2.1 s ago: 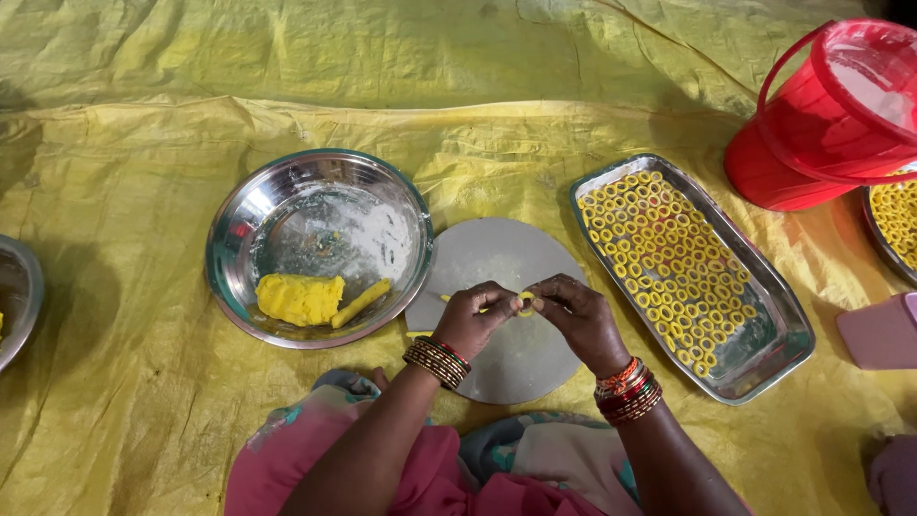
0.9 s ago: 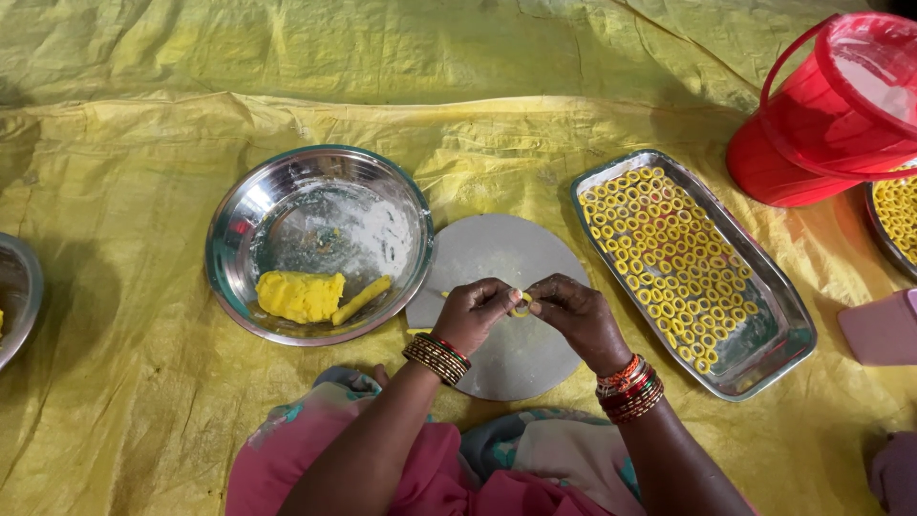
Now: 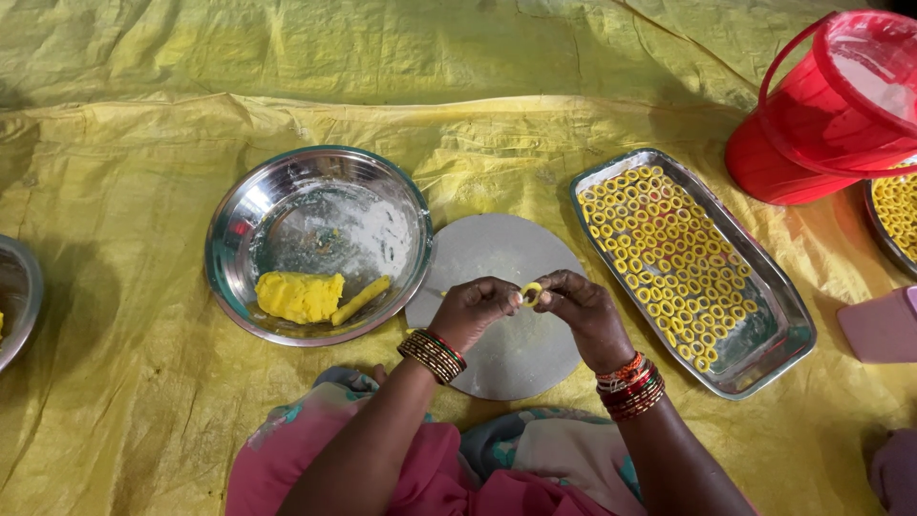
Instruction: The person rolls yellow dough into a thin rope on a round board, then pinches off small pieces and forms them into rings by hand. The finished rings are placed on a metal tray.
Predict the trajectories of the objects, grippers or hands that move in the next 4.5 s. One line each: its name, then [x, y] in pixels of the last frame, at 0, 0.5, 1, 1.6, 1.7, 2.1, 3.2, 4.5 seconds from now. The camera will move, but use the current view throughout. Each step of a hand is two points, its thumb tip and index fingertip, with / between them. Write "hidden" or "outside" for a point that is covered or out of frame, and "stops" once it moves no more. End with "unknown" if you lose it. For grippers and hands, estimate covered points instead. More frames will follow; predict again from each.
small yellow dough ring: [532, 294] [529, 302] [530, 308] [528, 310] stops
left hand: [513, 297]/[518, 298] [520, 309]/[515, 307] [512, 294]/[517, 315] [523, 311]/[525, 315] [520, 309]/[523, 313] [516, 306]/[522, 310] [516, 302]/[515, 297] [525, 315]/[524, 295]
right hand: [541, 297]/[536, 289] [543, 308]/[528, 286] [539, 305]/[533, 300] [536, 307]/[530, 304] [538, 304]/[530, 301] [538, 306]/[528, 301] [552, 295]/[533, 306] [538, 311]/[527, 310]

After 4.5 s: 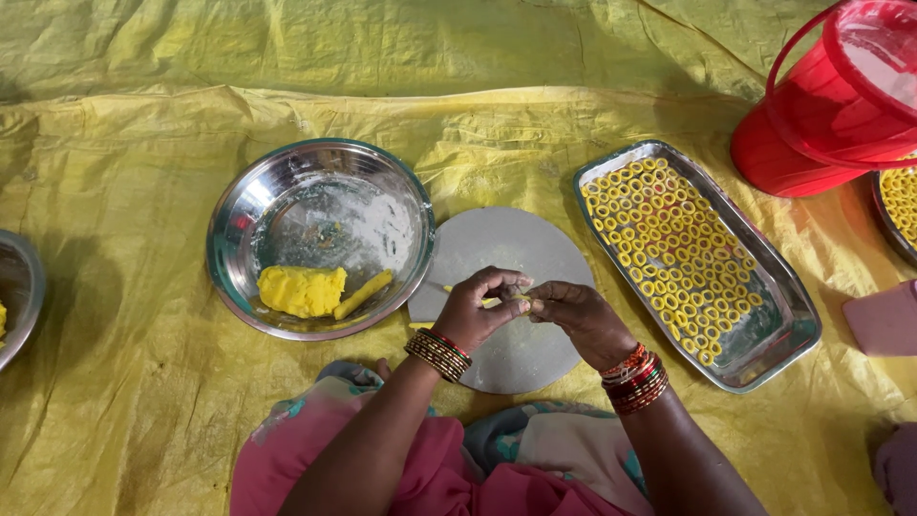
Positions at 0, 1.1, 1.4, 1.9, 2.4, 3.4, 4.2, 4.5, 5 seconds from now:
left hand: [526, 306]/[525, 286] [521, 303]/[524, 291] [521, 302]/[520, 294] [523, 306]/[525, 292] [515, 297]/[514, 290] [518, 298]/[520, 306] stops

